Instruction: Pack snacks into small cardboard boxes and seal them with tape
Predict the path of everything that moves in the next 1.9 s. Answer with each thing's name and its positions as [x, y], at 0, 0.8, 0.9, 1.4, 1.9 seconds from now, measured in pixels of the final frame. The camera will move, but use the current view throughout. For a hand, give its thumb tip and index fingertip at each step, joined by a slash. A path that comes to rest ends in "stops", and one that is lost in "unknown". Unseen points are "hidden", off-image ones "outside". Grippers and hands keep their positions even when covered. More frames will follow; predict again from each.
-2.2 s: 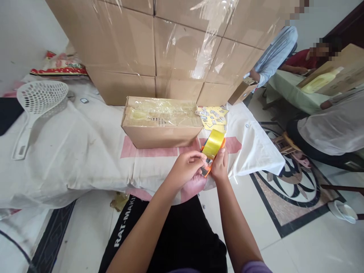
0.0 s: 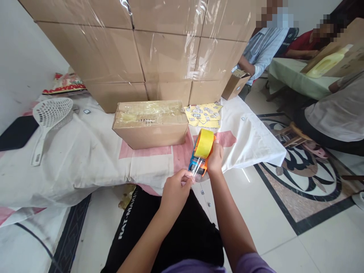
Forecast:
orange and blue tape dispenser with yellow tape: [202, 151] [200, 153] [198, 153] [190, 146] [203, 136]
left hand: [192, 178]/[194, 178] [195, 181]/[195, 178] [195, 182]/[194, 179] [185, 177]/[184, 178] [191, 168]/[188, 172]
right hand: [217, 138]/[209, 149] [210, 142]/[196, 148] [205, 145]/[195, 149] [192, 130]/[195, 143] [204, 112]/[216, 132]

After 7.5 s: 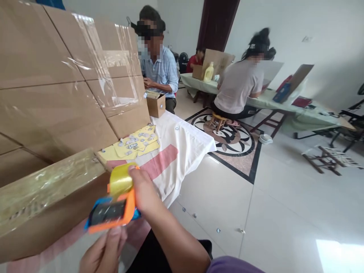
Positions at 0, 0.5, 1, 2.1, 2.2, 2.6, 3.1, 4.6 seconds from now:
orange and blue tape dispenser with yellow tape: [117, 199] [145, 156] [151, 149] stops
small cardboard box sealed with yellowish tape: [48, 205] [48, 205] [48, 205] [48, 205] [48, 205] [48, 205] [48, 205] [78, 180]
right hand: [127, 165]/[123, 180] [141, 157]/[144, 150] [125, 198]/[125, 191] outside outside outside outside [112, 170]/[116, 134]

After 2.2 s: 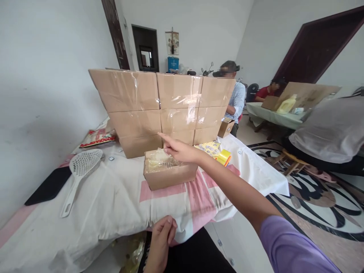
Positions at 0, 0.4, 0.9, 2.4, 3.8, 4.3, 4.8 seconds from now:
small cardboard box sealed with yellowish tape: [169, 168] [169, 168] [169, 168] [187, 161] [232, 132] stops
small cardboard box with torn flaps: hidden [106, 128] [106, 128] hidden hidden hidden [78, 98]
left hand: [171, 214]/[176, 228] [170, 213]/[177, 225] [171, 214]/[177, 226] [184, 215]/[182, 226] unknown
right hand: [166, 150]/[156, 133] [152, 153]/[143, 142] [149, 154]/[149, 153] [207, 164]/[212, 142] [233, 162]/[234, 158] stops

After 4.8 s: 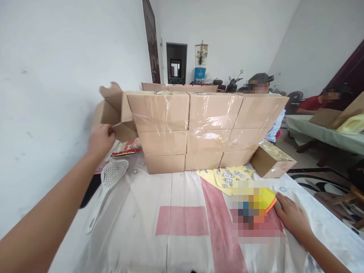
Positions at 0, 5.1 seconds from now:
small cardboard box with torn flaps: [115, 115] [203, 226]
left hand: [115, 131]/[114, 133] [186, 215]/[183, 208]
right hand: [273, 201]/[273, 195] [211, 238]/[220, 205]

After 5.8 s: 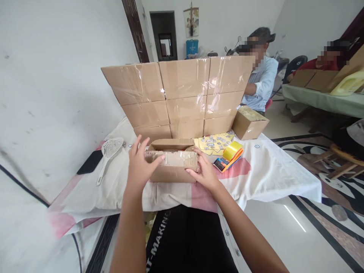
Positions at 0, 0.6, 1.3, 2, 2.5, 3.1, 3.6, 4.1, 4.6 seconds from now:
small cardboard box with torn flaps: [172, 161] [173, 164] [167, 168] [165, 169] [162, 169] [162, 170] [166, 167] stops
left hand: [162, 156]/[150, 140] [166, 162]/[146, 142] [180, 166]/[177, 155] [180, 166]/[178, 155] [181, 164]/[181, 156] [180, 164]/[183, 157] [177, 165]/[185, 153] [180, 161]/[185, 159] [179, 162]/[183, 164]
right hand: [187, 171]/[190, 160] [198, 148]/[194, 144] [191, 159]/[190, 156] [195, 155]/[198, 159] unknown

